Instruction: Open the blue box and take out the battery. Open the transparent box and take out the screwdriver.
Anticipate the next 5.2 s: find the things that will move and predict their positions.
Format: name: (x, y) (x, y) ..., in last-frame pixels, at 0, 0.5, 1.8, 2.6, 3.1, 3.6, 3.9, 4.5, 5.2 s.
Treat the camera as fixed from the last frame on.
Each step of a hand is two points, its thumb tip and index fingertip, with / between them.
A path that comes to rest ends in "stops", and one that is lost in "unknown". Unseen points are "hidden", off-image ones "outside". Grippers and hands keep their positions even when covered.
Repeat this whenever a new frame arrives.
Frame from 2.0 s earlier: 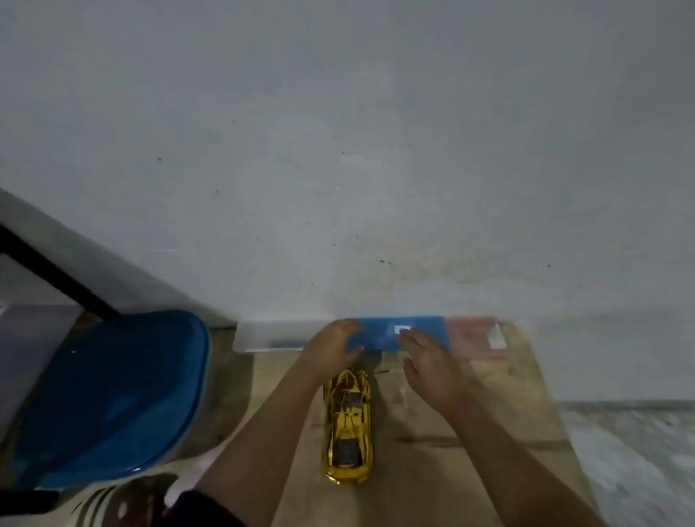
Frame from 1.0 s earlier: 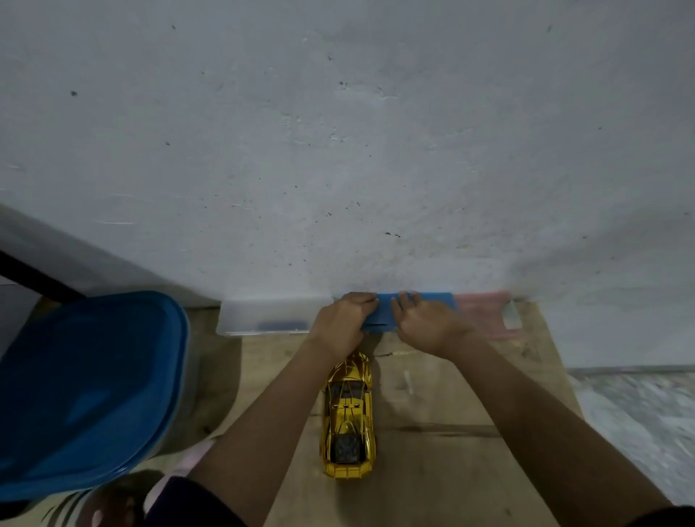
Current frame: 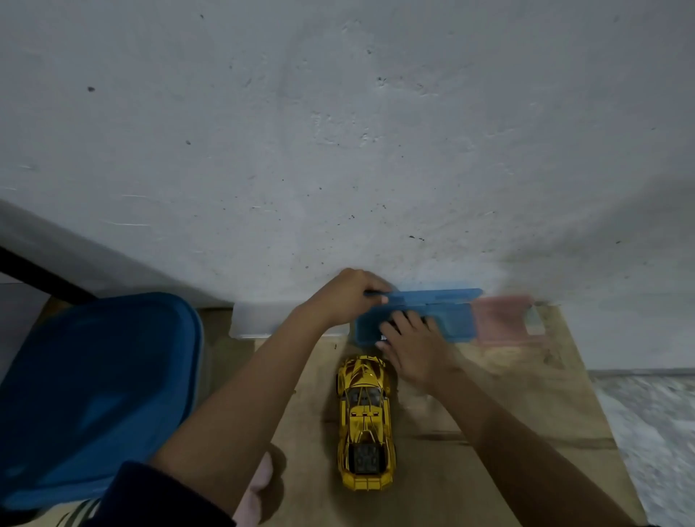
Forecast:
transparent plastic box: (274, 319) (274, 319) (274, 319) (274, 319) (274, 319) (273, 318) (274, 317) (275, 317) (287, 324)
bunch of blue and white batteries: (401, 334) (393, 340) (437, 352) stops
left hand: (384, 296)/(391, 284) (379, 297)/(387, 285) (377, 338)/(387, 320) (380, 335)/(390, 318) (285, 335)/(251, 305) (266, 334)/(229, 321) (266, 328)/(238, 314) (267, 328)/(237, 316) (260, 341)/(236, 327)
right hand: (380, 338)/(390, 335) (375, 334)/(392, 336) (425, 338)/(420, 317) (424, 338)/(420, 322) (359, 321)/(362, 309) (308, 338)/(307, 321) (301, 326)/(303, 312) (305, 323)/(306, 318) (312, 313)/(306, 307)

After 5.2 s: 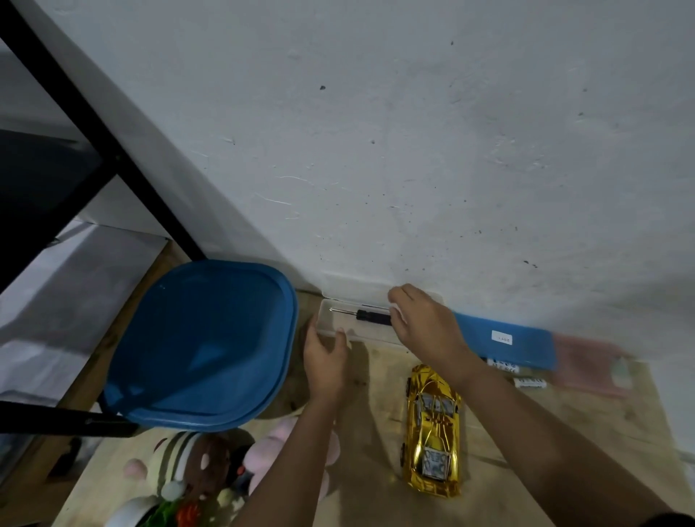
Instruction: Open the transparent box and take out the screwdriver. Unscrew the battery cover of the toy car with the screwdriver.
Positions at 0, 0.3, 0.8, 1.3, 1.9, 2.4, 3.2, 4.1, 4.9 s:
transparent plastic box: (375, 317) (372, 321) (368, 319) (383, 325) (456, 473) stops
gold toy car: (432, 430) (432, 430) (432, 430) (432, 430) (437, 409) (464, 455) outside (532, 480) (636, 501)
black-handled screwdriver: (371, 316) (370, 319) (369, 327) (398, 320) (602, 448) outside outside (602, 522) outside
black battery cover: hidden hidden hidden hidden hidden hidden outside (548, 495) (658, 519)
left hand: (342, 328)/(319, 310) (341, 331)/(321, 311) (341, 334)/(322, 313) (342, 334)/(322, 314) (492, 457)/(438, 391) (515, 475)/(463, 421) outside/(638, 494) outside/(542, 441) outside/(686, 476)
right hand: (396, 313)/(393, 306) (382, 320)/(374, 312) (384, 321)/(375, 311) (405, 321)/(402, 311) (579, 453)/(582, 443) (620, 513)/outside outside (587, 518)/(606, 513) outside/(679, 422)

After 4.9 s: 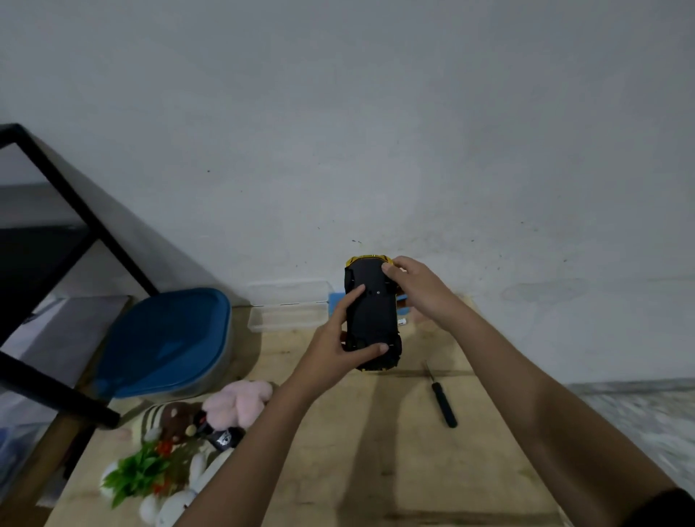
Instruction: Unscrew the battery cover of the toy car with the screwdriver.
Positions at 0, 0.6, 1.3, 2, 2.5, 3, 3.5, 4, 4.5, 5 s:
gold toy car: (371, 312) (365, 325) (335, 330) (326, 265) (327, 265) (326, 263) (327, 267) (326, 281) (326, 280) (322, 285)
black-handled screwdriver: (440, 396) (440, 396) (409, 329) (366, 239) (365, 243) (371, 238) (368, 242) (347, 249) (344, 249) (330, 254)
black battery cover: (372, 311) (365, 327) (336, 331) (327, 266) (328, 268) (328, 265) (327, 270) (328, 282) (327, 282) (323, 286)
left hand: (387, 345)/(366, 283) (370, 360)/(361, 311) (345, 362)/(331, 315) (342, 296)/(319, 247) (341, 295)/(320, 247) (339, 293)/(322, 245) (331, 296)/(325, 250) (333, 308)/(323, 264) (335, 308)/(324, 263) (333, 312)/(320, 268)
right hand: (383, 261)/(380, 274) (381, 280)/(374, 292) (413, 344)/(418, 347) (379, 243)/(386, 240) (377, 247)/(381, 243) (383, 236)/(388, 240) (374, 240)/(383, 250) (347, 248)/(352, 250) (348, 244)/(356, 240) (355, 250)/(349, 250)

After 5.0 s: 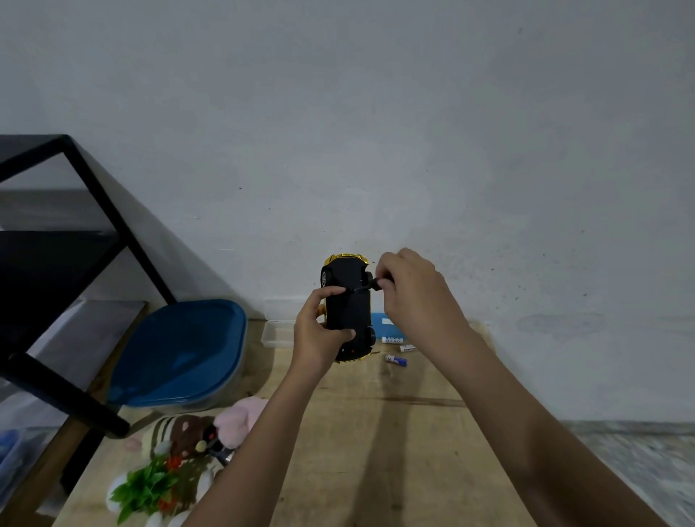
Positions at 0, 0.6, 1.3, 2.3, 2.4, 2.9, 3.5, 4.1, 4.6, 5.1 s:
gold toy car: (347, 308) (339, 304) (342, 304) (343, 302) (342, 304) (340, 306) (332, 314) (344, 364) (356, 362) (357, 359)
black-handled screwdriver: (375, 285) (363, 284) (362, 278) (364, 276) (363, 280) (363, 282) (372, 272) (455, 404) (437, 406) (437, 406)
black battery cover: (349, 309) (339, 304) (342, 304) (343, 302) (343, 304) (340, 305) (332, 312) (347, 362) (359, 361) (357, 358)
left hand: (357, 336)/(346, 291) (350, 331)/(338, 287) (350, 331)/(340, 288) (346, 327)/(337, 286) (345, 328)/(336, 288) (341, 330)/(334, 290) (334, 337)/(325, 299) (344, 390)/(340, 348) (355, 388)/(351, 347) (355, 384)/(354, 343)
right hand: (385, 276)/(379, 276) (370, 267)/(378, 273) (363, 275)/(366, 270) (362, 278)/(361, 268) (367, 273)/(370, 273) (370, 275)/(372, 276) (392, 283)/(375, 275) (460, 420)/(462, 417) (438, 399)/(441, 391) (373, 346)/(371, 343)

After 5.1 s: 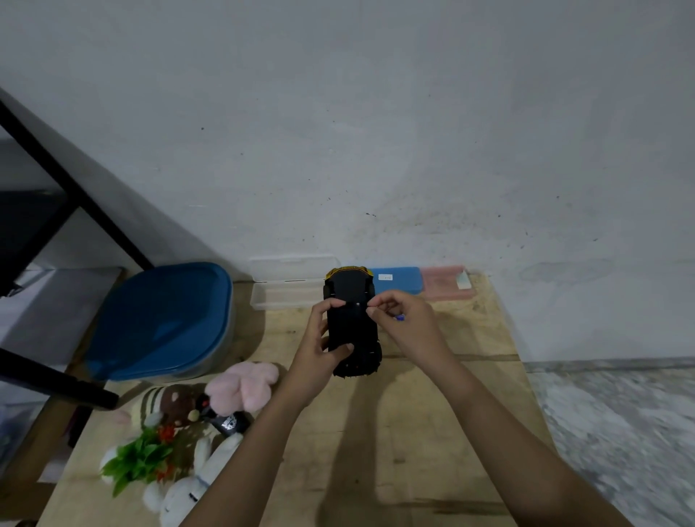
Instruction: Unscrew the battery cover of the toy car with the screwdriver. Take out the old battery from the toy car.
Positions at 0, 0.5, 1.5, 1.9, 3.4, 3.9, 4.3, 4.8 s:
gold toy car: (352, 322) (343, 325) (321, 320) (345, 308) (336, 300) (345, 298) stops
black battery cover: (352, 323) (346, 319) (389, 394) stops
blue and white battery: hidden hidden (318, 312) (343, 299) (381, 276) hidden hidden hidden
blue and white battery: hidden hidden (322, 322) (346, 309) (337, 302) (351, 300) (348, 298) (345, 296)
blue and white battery: hidden (344, 339) (324, 332) (348, 319) (339, 313) (343, 311) (345, 309) (348, 306)
left hand: (350, 348)/(347, 306) (340, 348)/(338, 300) (325, 347)/(310, 297) (353, 333)/(337, 282) (344, 329)/(327, 275) (360, 328)/(340, 271) (360, 330)/(341, 269) (354, 323)/(337, 266)
right hand: (368, 307)/(367, 304) (365, 303)/(365, 307) (407, 383)/(407, 384) (360, 293)/(355, 288) (395, 268)/(392, 259) (338, 301)/(357, 279) (336, 300)/(358, 282) (337, 300)/(342, 280)

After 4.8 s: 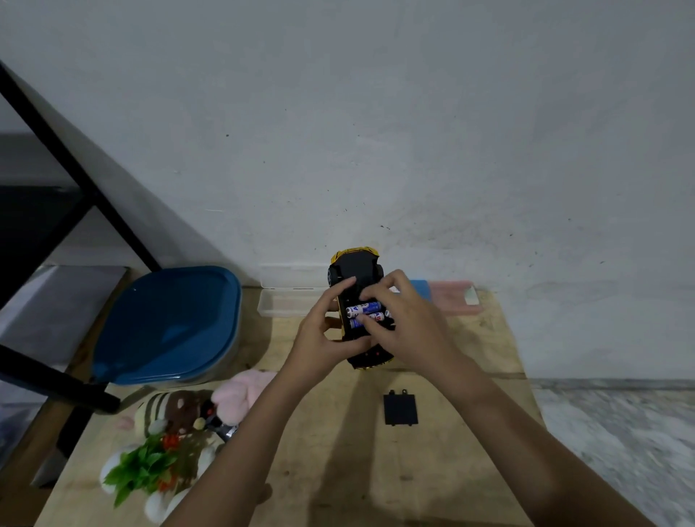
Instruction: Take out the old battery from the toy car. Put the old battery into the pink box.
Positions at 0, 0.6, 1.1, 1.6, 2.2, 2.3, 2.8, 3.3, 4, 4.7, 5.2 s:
gold toy car: (362, 308) (359, 304) (347, 293) (352, 291) (358, 287) (360, 292) (355, 297) (353, 301) (342, 330) (336, 352) (344, 356)
blue and white battery: hidden (428, 317) hidden hidden (429, 303) (424, 303) (404, 311) (439, 326) (468, 350) (469, 381) (481, 381)
blue and white battery: (364, 309) (423, 294) (404, 315) (410, 311) (418, 305) (413, 302) (392, 302) (441, 314) hidden hidden hidden
blue and white battery: (367, 319) (362, 317) (355, 307) (360, 305) (366, 300) (367, 304) (359, 307) (436, 297) hidden hidden hidden
left hand: (371, 336)/(358, 278) (369, 334)/(351, 275) (364, 325)/(340, 268) (366, 325)/(345, 266) (369, 316)/(348, 256) (370, 321)/(351, 259) (363, 329)/(346, 268) (362, 329)/(342, 269) (343, 340)/(349, 321) (355, 356)/(327, 330) (363, 375)/(336, 340)
right hand: (356, 312)/(360, 292) (415, 266)/(407, 287) (381, 297)/(367, 292) (393, 293)/(379, 301) (384, 300)/(379, 284) (383, 308)/(373, 289) (365, 303)/(360, 296) (429, 278)/(422, 285) (448, 302)/(455, 316) (449, 336)/(455, 350) (466, 341)/(476, 358)

